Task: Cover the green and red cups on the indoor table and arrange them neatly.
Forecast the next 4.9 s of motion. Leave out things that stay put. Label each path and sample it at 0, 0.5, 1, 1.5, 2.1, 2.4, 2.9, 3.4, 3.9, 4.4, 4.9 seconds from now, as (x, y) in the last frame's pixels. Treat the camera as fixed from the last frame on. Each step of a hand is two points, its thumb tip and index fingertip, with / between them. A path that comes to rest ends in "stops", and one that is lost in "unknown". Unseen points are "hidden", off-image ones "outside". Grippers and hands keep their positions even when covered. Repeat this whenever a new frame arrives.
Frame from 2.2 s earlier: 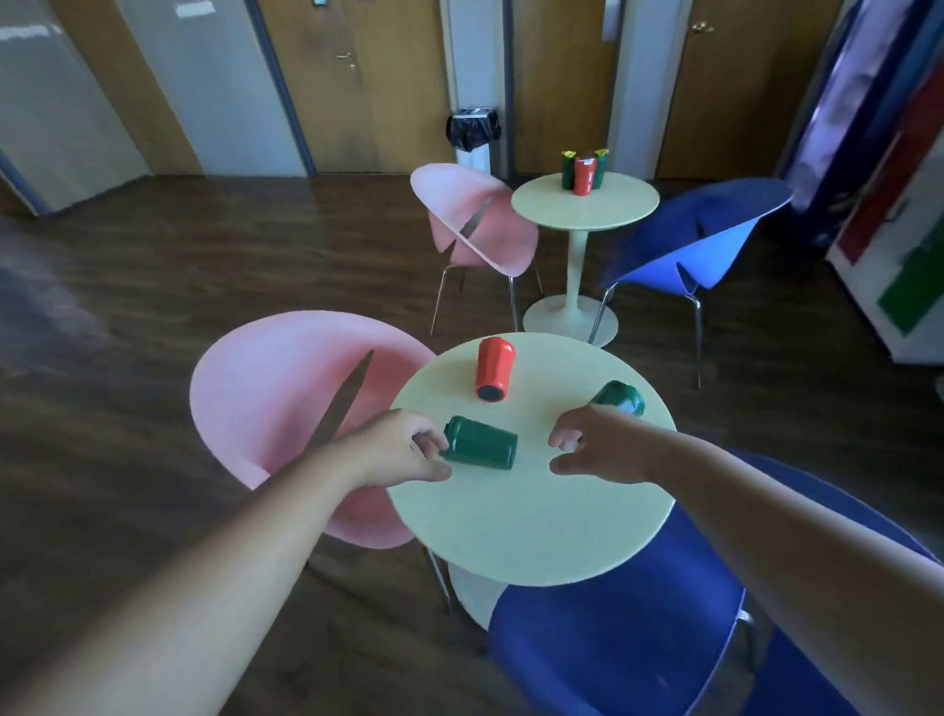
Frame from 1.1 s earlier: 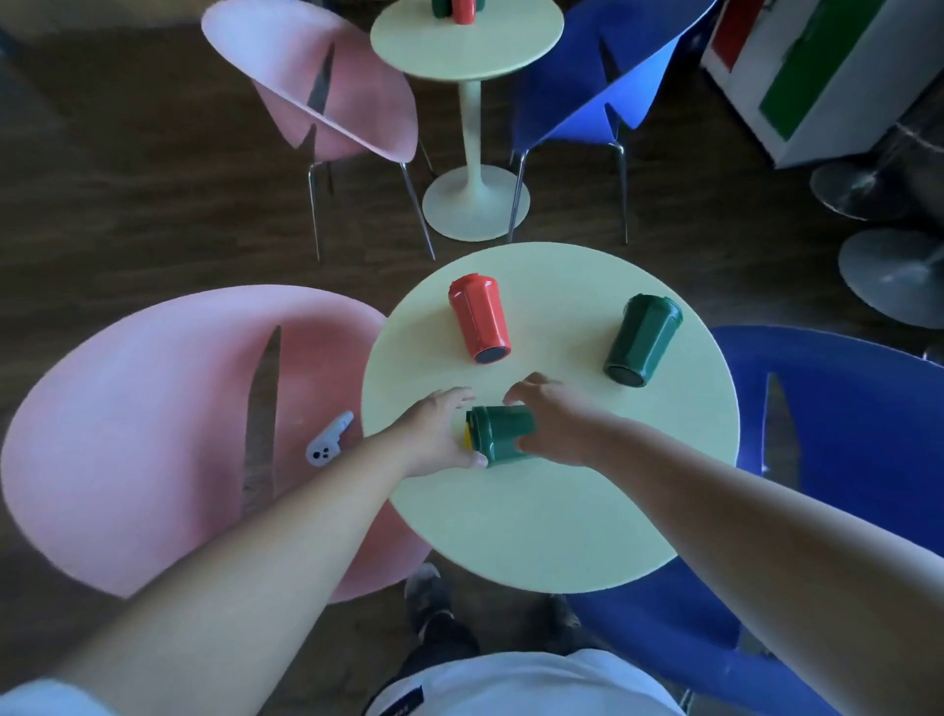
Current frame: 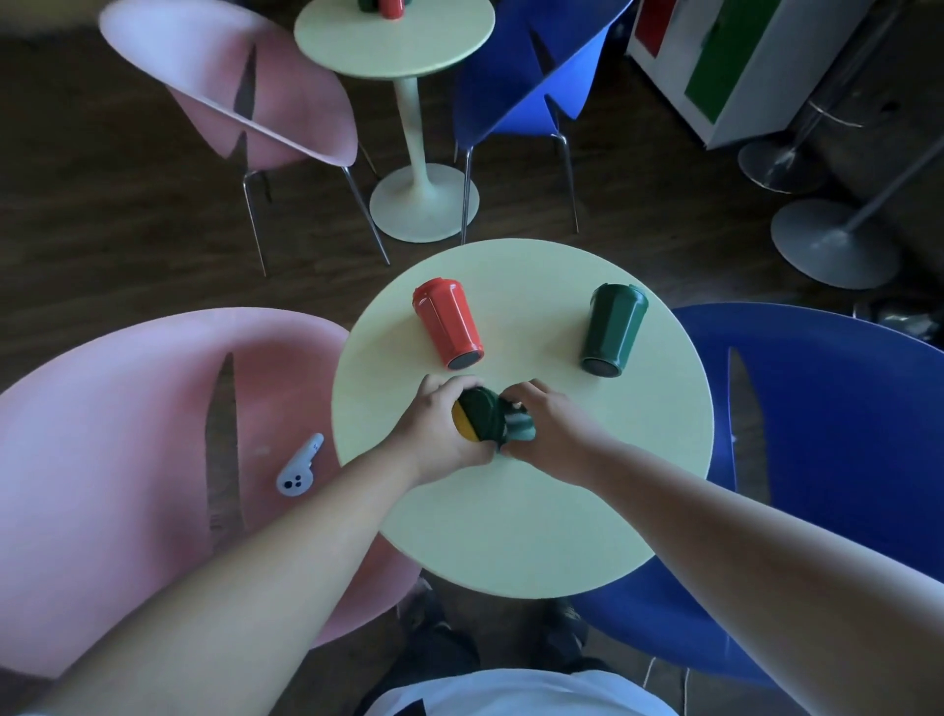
green cup with yellow flip lid: (491, 418) (509, 409) (510, 398) (518, 403) stops
red cup with white flip lid: (448, 322) (448, 322) (448, 322) (448, 322) (448, 322) (448, 319) (447, 310) (466, 286) (475, 292) (481, 289) (572, 265)
left hand: (495, 448)/(484, 384) (498, 418)/(479, 389) (510, 433)/(495, 368) (473, 431)/(480, 375) (419, 315)/(407, 300) (422, 302)/(411, 289) (426, 292)/(418, 288) (446, 293)/(443, 274) (462, 317)/(450, 297) (458, 306)/(449, 282) (599, 268)/(590, 247)
right hand: (503, 448)/(505, 399) (550, 420)/(543, 386) (524, 432)/(529, 370) (576, 420)/(543, 377) (472, 311)/(471, 273) (455, 305)/(448, 268) (459, 293)/(453, 273) (482, 308)/(488, 268) (483, 332)/(481, 286) (513, 319)/(515, 270) (656, 312)/(673, 279)

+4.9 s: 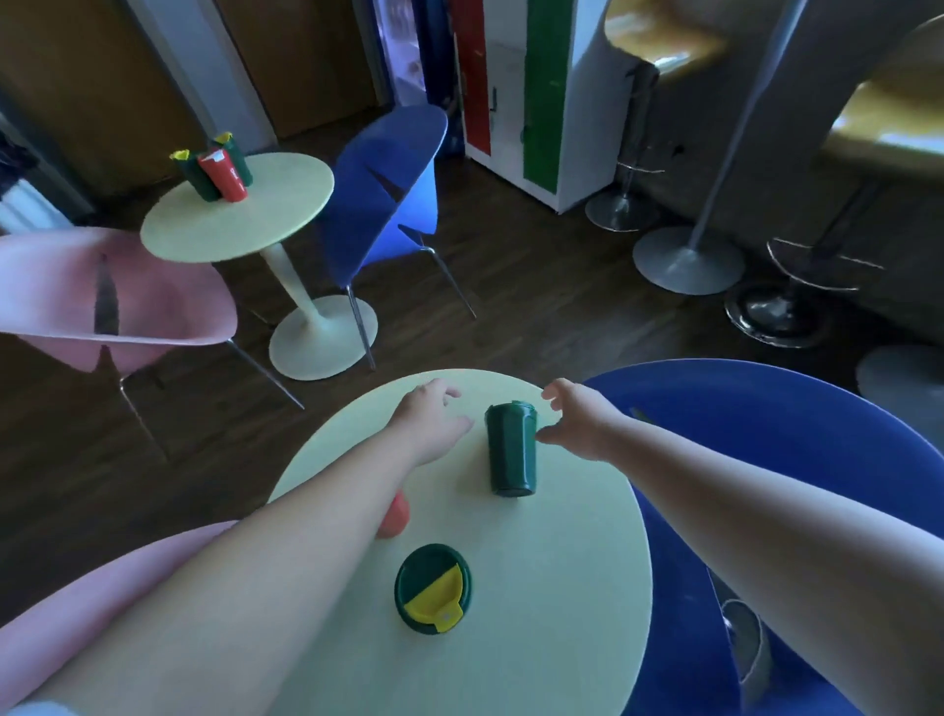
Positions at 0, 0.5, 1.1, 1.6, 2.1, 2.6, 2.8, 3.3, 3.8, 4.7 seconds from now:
red cup with white flip lid: (394, 515) (394, 515) (394, 515) (394, 515) (394, 515) (394, 515) (394, 515) (394, 515) (330, 511) (367, 521)
green cup with yellow flip lid: (512, 447) (513, 449) (511, 445) (513, 454) (499, 460) (445, 478) (443, 481) (428, 501) stops
left hand: (469, 416)/(457, 393) (502, 422)/(493, 403) (496, 428)/(490, 414) (510, 483)/(495, 413) (492, 494)/(485, 432) (444, 509)/(425, 441) (433, 505)/(416, 440) (362, 528)/(326, 458) (370, 533)/(347, 468) (424, 644)/(388, 561)
right hand: (537, 435)/(543, 394) (526, 429)/(539, 394) (519, 452)/(525, 407) (520, 487)/(525, 418) (509, 500)/(505, 434) (462, 513)/(452, 447) (466, 512)/(460, 437) (389, 505)/(372, 434) (375, 532)/(358, 462) (446, 639)/(442, 535)

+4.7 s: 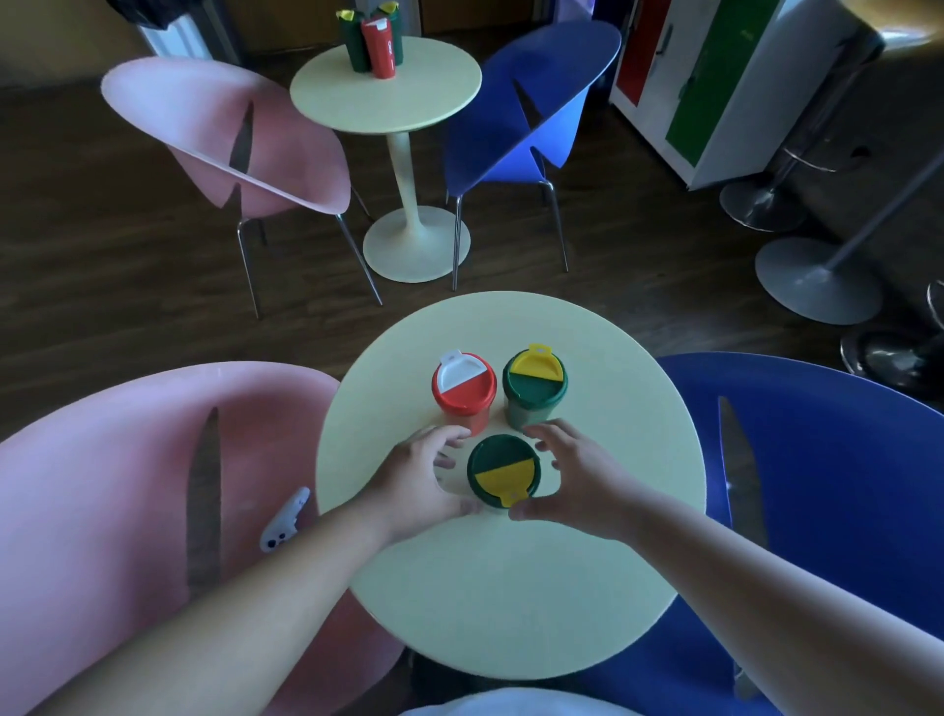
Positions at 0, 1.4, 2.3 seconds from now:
left hand: (490, 506)/(470, 432) (453, 417)/(476, 346) (462, 424)/(475, 359)
right hand: (511, 510)/(524, 428) (551, 414)/(531, 344) (533, 417)/(516, 350)

